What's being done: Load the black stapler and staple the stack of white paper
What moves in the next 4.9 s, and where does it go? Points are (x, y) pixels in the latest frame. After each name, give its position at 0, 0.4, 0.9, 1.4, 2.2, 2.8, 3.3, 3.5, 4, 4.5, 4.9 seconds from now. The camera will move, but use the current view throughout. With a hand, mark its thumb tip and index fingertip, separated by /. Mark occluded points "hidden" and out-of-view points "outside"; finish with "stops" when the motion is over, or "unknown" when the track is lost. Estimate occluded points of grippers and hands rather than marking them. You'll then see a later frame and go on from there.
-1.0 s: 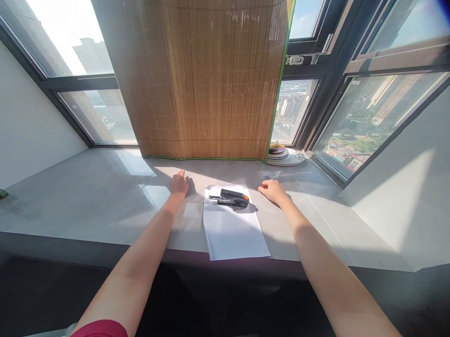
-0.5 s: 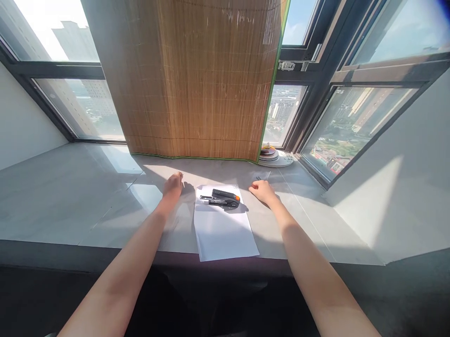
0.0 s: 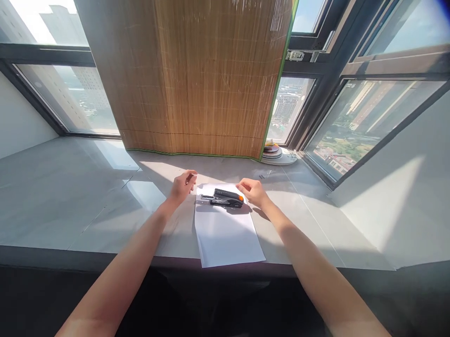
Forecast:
black stapler with orange button: (227, 198) (225, 198) (225, 197) (226, 198) (253, 173) (250, 186) (250, 189) (249, 189) (248, 188) (248, 188) (253, 185)
stack of white paper: (226, 227) (226, 227) (226, 227) (226, 227) (227, 225) (217, 228) (222, 231) (228, 234) stops
small strip of staples: (194, 174) (211, 192) hidden hidden hidden hidden hidden hidden hidden hidden hidden
left hand: (198, 177)/(197, 176) (212, 195)/(212, 196) (214, 199)/(213, 199) (206, 201)/(208, 199) (208, 189)/(209, 187) (206, 184)/(207, 186) (207, 186)/(210, 187) (210, 187)/(213, 188) stops
right hand: (237, 185)/(242, 191) (228, 205)/(223, 196) (228, 204)/(223, 197) (228, 203)/(227, 200) (249, 176)/(253, 176) (250, 190)/(247, 185) (244, 180)/(247, 188) (242, 180)/(246, 189) (241, 181)/(245, 191) (240, 182)/(243, 191) (238, 186)/(241, 190)

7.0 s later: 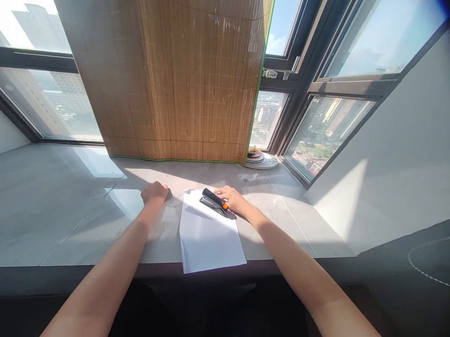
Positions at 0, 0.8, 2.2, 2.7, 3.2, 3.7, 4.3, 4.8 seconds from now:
black stapler with orange button: (214, 201) (252, 200) (252, 200) (252, 200) (252, 200) (246, 200) (166, 198) (160, 198)
stack of white paper: (210, 232) (210, 232) (210, 232) (210, 232) (210, 232) (244, 228) (158, 228) (149, 226)
right hand: (220, 200)/(214, 204) (278, 196)/(276, 201) (278, 198)/(278, 204) (278, 198)/(278, 204) (248, 189)/(248, 186) (235, 189)/(235, 182) (163, 186)/(165, 178) (174, 184)/(174, 189)

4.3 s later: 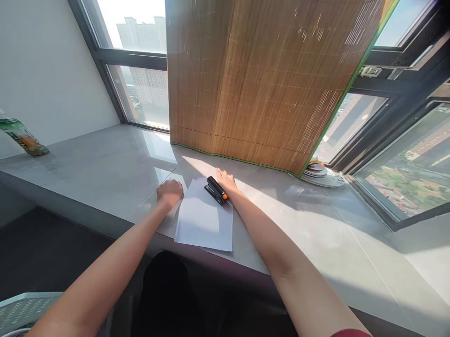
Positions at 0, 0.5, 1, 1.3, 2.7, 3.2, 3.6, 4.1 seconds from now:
stack of white paper: (206, 215) (202, 212) (202, 212) (202, 212) (202, 212) (202, 212) (206, 212) (218, 218)
left hand: (177, 183)/(175, 189) (177, 183)/(175, 188) (177, 182)/(176, 188) (177, 181)/(175, 188) (178, 183)/(175, 187) (178, 182)/(178, 189) (200, 199)/(199, 192) (215, 206)/(211, 193)
right hand: (213, 177)/(214, 170) (223, 178)/(222, 182) (312, 209)/(317, 216) (333, 207)/(344, 221) (329, 218)/(345, 229) (330, 218)/(345, 228) (326, 215)/(341, 227) (326, 216)/(340, 227)

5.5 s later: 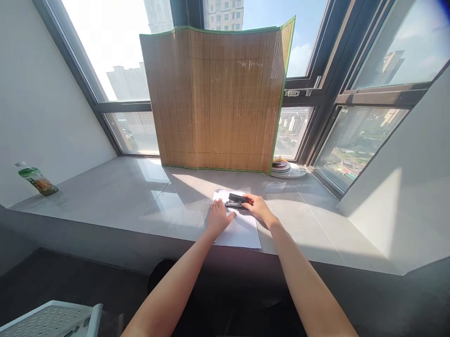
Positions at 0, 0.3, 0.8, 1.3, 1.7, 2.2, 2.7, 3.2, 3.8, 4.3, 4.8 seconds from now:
black stapler with orange button: (238, 202) (240, 203) (239, 201) (239, 201) (238, 202) (227, 201) (236, 194) (240, 199) stops
small strip of staples: hidden hidden hidden hidden hidden hidden (213, 204) (230, 202) (228, 202) hidden hidden
left hand: (233, 213)/(223, 199) (233, 213)/(224, 200) (214, 200)/(215, 194) (213, 199)/(215, 195) (212, 198)/(215, 191) (203, 197)/(213, 193) (212, 199)/(212, 193) (232, 205)/(233, 200) (235, 207)/(233, 202) (235, 209)/(230, 215) (235, 211)/(231, 216)
right hand: (242, 204)/(240, 200) (251, 198)/(246, 199) (251, 199)/(244, 200) (241, 205)/(239, 199) (242, 206)/(239, 200) (236, 204)/(228, 204) (242, 198)/(239, 194) (237, 201)/(237, 191) (232, 209)/(229, 209) (272, 185)/(271, 185) (271, 187)/(270, 187)

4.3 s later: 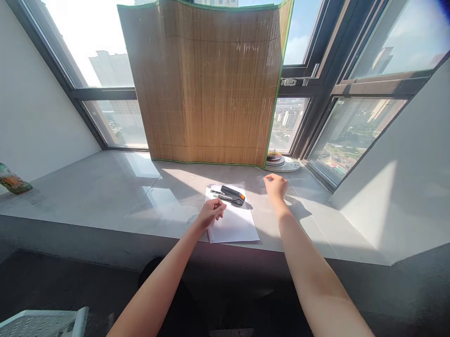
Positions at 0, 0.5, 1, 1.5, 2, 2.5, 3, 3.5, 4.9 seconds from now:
small strip of staples: hidden hidden hidden hidden hidden (199, 189) (211, 187) (211, 188) hidden
left hand: (228, 205)/(222, 211) (227, 206)/(223, 212) (220, 198)/(212, 210) (192, 180)/(193, 176) (189, 186)/(193, 187) (199, 188)/(200, 190) (208, 185)/(211, 187) (211, 186)/(212, 188) (220, 198)/(218, 192)
right hand: (265, 179)/(264, 179) (264, 181)/(264, 180) (236, 190)/(246, 198) (232, 195)/(245, 198) (232, 196)/(244, 197) (232, 196)/(244, 197) (230, 197)/(231, 190) (231, 197)/(231, 192) (233, 198)/(232, 193)

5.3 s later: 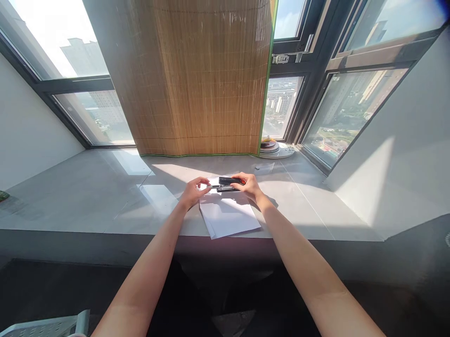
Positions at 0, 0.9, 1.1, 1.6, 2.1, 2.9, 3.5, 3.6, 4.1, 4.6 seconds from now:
black stapler with orange button: (230, 184) (221, 195) (229, 177) (248, 174) (245, 176) (243, 177) stops
stack of white paper: (227, 210) (227, 210) (226, 208) (223, 207) (220, 210) (218, 212) (220, 213) stops
left hand: (212, 187)/(210, 183) (216, 201)/(212, 180) (206, 181)/(204, 179) (199, 186)/(198, 186) (198, 187)/(203, 182) (201, 183)/(204, 176) stops
right hand: (230, 184)/(230, 180) (222, 196)/(219, 189) (232, 177)/(230, 173) (251, 173)/(249, 170) (249, 176)/(243, 170) (243, 178)/(237, 172) (241, 177)/(234, 171) (240, 177)/(233, 173) stops

